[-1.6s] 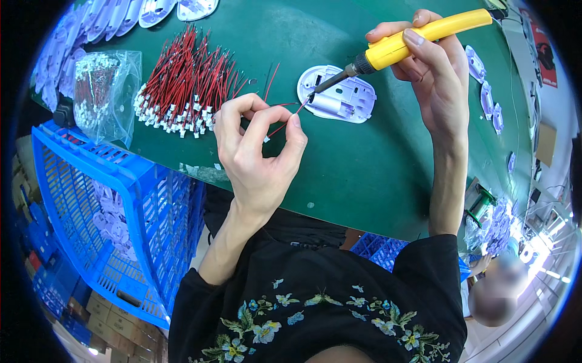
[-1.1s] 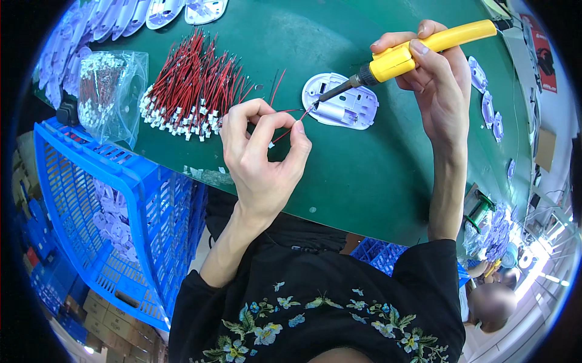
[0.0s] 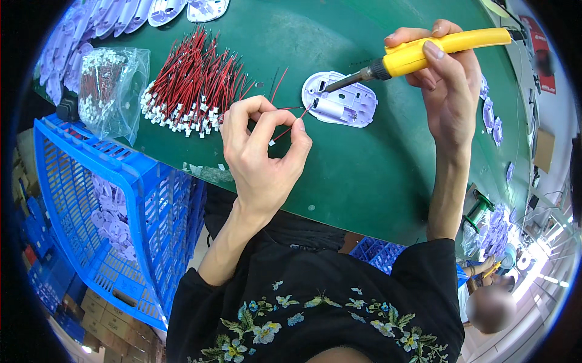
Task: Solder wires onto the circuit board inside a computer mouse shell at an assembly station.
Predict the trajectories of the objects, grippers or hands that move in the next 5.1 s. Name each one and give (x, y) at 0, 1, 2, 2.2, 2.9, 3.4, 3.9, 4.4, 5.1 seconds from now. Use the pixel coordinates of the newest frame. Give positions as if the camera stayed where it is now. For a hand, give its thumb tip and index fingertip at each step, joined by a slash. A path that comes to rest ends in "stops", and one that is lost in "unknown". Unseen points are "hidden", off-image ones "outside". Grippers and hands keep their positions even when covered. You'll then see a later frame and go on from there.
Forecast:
yellow soldering iron: (416, 56) (453, 82) (447, 85) (445, 84) (446, 85) (447, 86) (440, 81) stops
red and black wire with connector: (296, 129) (315, 127) (352, 128) stops
right hand: (433, 46)/(429, 30) (476, 74)/(470, 55) (463, 75)/(460, 61) (461, 74)/(457, 61) (463, 69)/(459, 60) (460, 69)/(457, 63) (456, 69)/(453, 63) stops

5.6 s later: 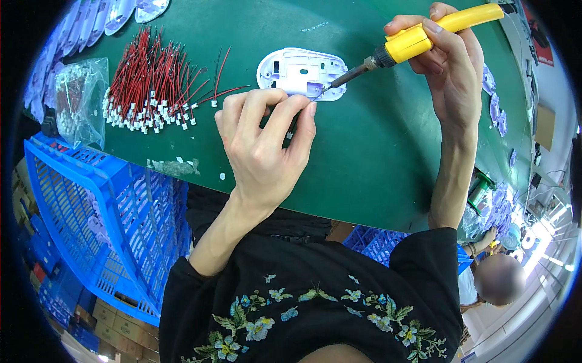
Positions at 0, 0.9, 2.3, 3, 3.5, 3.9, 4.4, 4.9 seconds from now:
yellow soldering iron: (410, 43) (409, 42) (415, 42) hidden (562, 108) (519, 22) hidden (457, 6)
white mouse shell: (302, 74) (302, 75) (304, 75) (349, 55) (493, 79) stops
red and black wire with connector: (309, 103) (308, 104) (306, 103) (326, 93) (493, 100) stops
silver solder wire: hidden hidden hidden hidden (543, 201) (543, 201) (522, 189) hidden

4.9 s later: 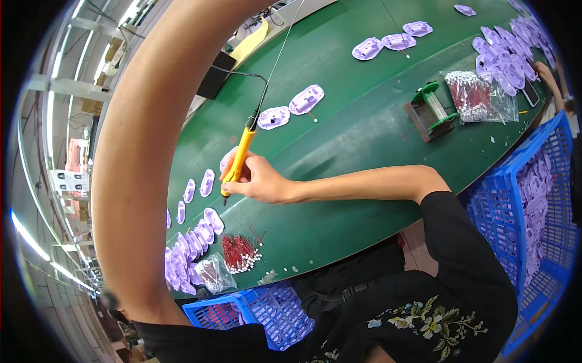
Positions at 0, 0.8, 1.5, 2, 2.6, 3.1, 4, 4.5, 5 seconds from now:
yellow soldering iron: (239, 157) (247, 161) (252, 178) (254, 175) (259, 76) (284, 29) hidden hidden hidden
silver solder wire: (286, 38) (244, 88) (205, 100) (215, 113) hidden hidden hidden hidden hidden
white mouse shell: (274, 117) (274, 117) (274, 117) (274, 117) (274, 117) (276, 129) (299, 193) (297, 196) (290, 217)
left hand: outside (261, 104)/(254, 100) (254, 73)/(262, 78) (246, 72)/(244, 65) (237, 121)/(237, 114) (271, 130)/(265, 123) (305, 219)/(305, 203) (321, 206)/(309, 195) (273, 236)/(256, 231)
right hand: (222, 187)/(225, 170) (233, 191)/(235, 172) (245, 206)/(242, 188) (248, 209)/(245, 190) (263, 40)/(270, 25) (264, 25)/(260, 23) unknown

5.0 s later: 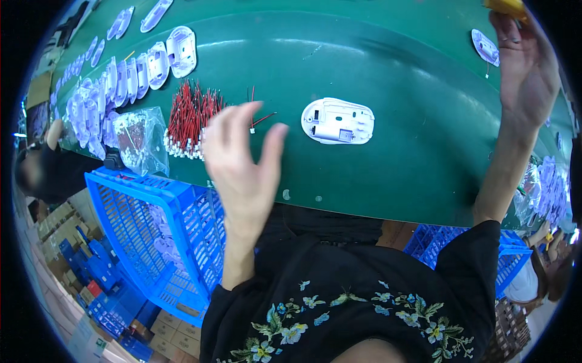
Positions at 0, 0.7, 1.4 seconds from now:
yellow soldering iron: hidden (460, 90) (442, 117)
silver solder wire: hidden (549, 76) (529, 78)
red and black wire with connector: (253, 98) (300, 148) (340, 151)
left hand: (282, 130)/(262, 106) (290, 147)/(287, 134) (329, 163)/(324, 147)

